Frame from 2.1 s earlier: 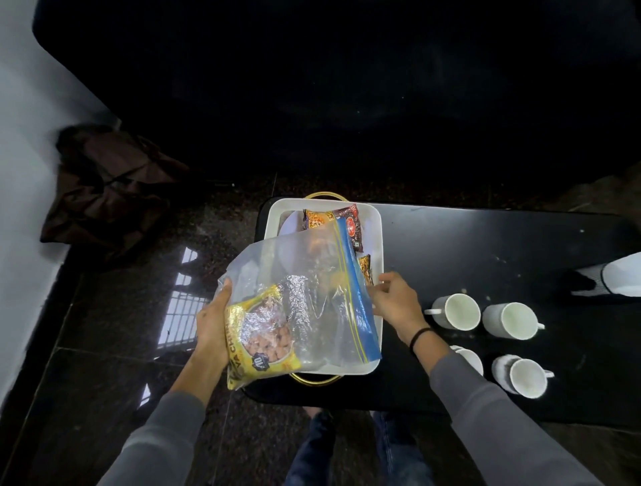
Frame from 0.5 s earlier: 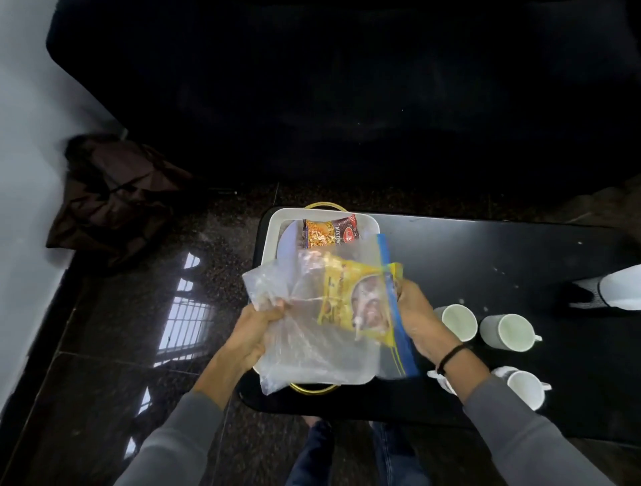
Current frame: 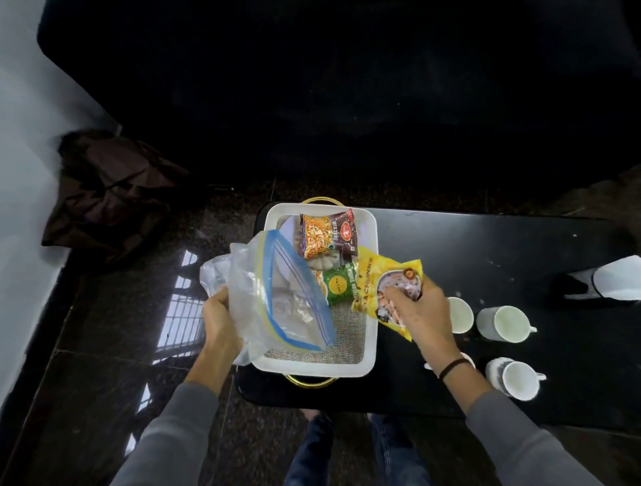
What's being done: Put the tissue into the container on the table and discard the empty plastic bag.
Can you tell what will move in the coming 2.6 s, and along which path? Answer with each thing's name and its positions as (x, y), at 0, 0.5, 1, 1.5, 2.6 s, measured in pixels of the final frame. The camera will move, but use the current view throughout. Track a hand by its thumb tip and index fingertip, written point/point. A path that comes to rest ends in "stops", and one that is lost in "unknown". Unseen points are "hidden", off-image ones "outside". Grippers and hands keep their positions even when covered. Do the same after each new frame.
clear zip bag with blue seal: (272, 296) (275, 304) (301, 299) (346, 310) outside
yellow Zoff soya chunks packet: (389, 290) (332, 334) (326, 334) stops
left hand: (237, 299)/(236, 301) (240, 307)/(242, 311) (254, 292)/(270, 292) (288, 247)/(298, 252) outside
right hand: (384, 287)/(390, 284) (347, 332)/(355, 333) (363, 274)/(345, 277) (403, 303)/(393, 287) outside

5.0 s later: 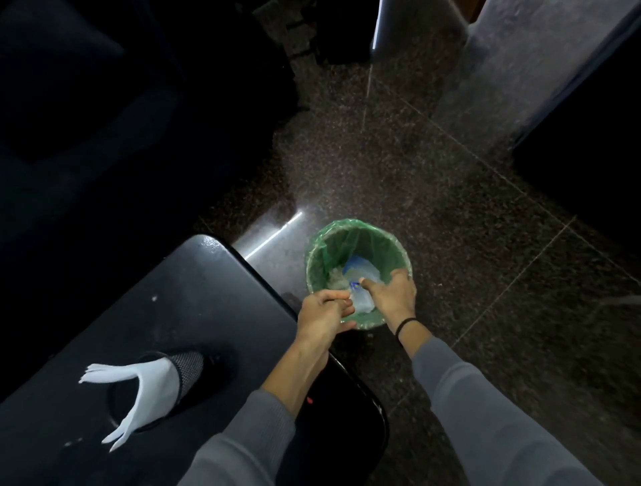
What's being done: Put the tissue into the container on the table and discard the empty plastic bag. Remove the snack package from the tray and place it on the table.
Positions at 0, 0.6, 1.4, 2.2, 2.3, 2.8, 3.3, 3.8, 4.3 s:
clear zip bag with blue seal: (362, 281) (335, 299) hidden hidden hidden hidden hidden hidden hidden
left hand: (342, 303)/(351, 299) (305, 347)/(317, 339) outside outside outside outside outside outside outside
right hand: (362, 280)/(392, 276) (336, 322)/(338, 325) outside outside outside outside outside outside outside

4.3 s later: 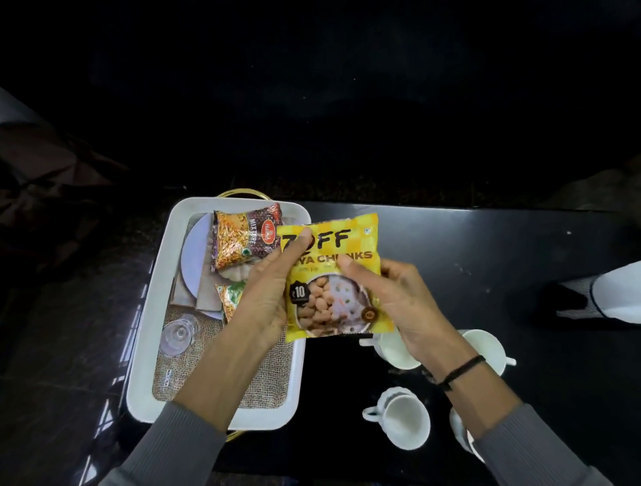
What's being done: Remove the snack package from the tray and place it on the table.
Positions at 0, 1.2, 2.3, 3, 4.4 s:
yellow Zoff soya chunks packet: (333, 278) (361, 251) (363, 245) stops
brown Mixture snack packet: (246, 235) (246, 235) (246, 235) (232, 225) (360, 270)
left hand: (318, 240)/(321, 245) (341, 257)/(339, 226) (227, 269)/(226, 257) (227, 240)/(212, 233) (362, 238)/(356, 230)
right hand: (344, 257)/(336, 263) (377, 258)/(384, 244) (259, 267)/(267, 252) (243, 236)/(245, 229) (352, 255)/(352, 252)

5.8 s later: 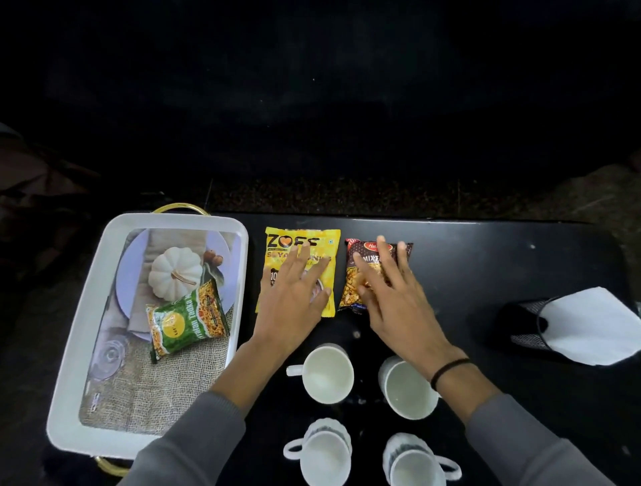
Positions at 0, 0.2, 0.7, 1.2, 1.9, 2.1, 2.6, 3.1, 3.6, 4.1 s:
green Let's Try snack packet: (186, 320) (186, 320) (186, 320) (189, 316) (163, 308) (173, 293) (223, 289) (333, 282) (416, 274) (443, 266)
left hand: (328, 283)/(326, 251) (329, 280)/(323, 246) (289, 275)/(287, 249) (175, 316)/(164, 290) (129, 321)/(143, 297) (136, 312)/(145, 286) (185, 301)/(184, 258) (331, 257)/(323, 234) (380, 279)/(384, 255) (423, 268)/(420, 267)
right hand: (363, 287)/(358, 251) (362, 278)/(359, 242) (299, 285)/(311, 255) (189, 318)/(203, 301) (149, 308)/(178, 302) (153, 310)/(181, 296) (203, 334)/(230, 293) (326, 307)/(333, 280) (433, 280)/(425, 279) (456, 274)/(454, 273)

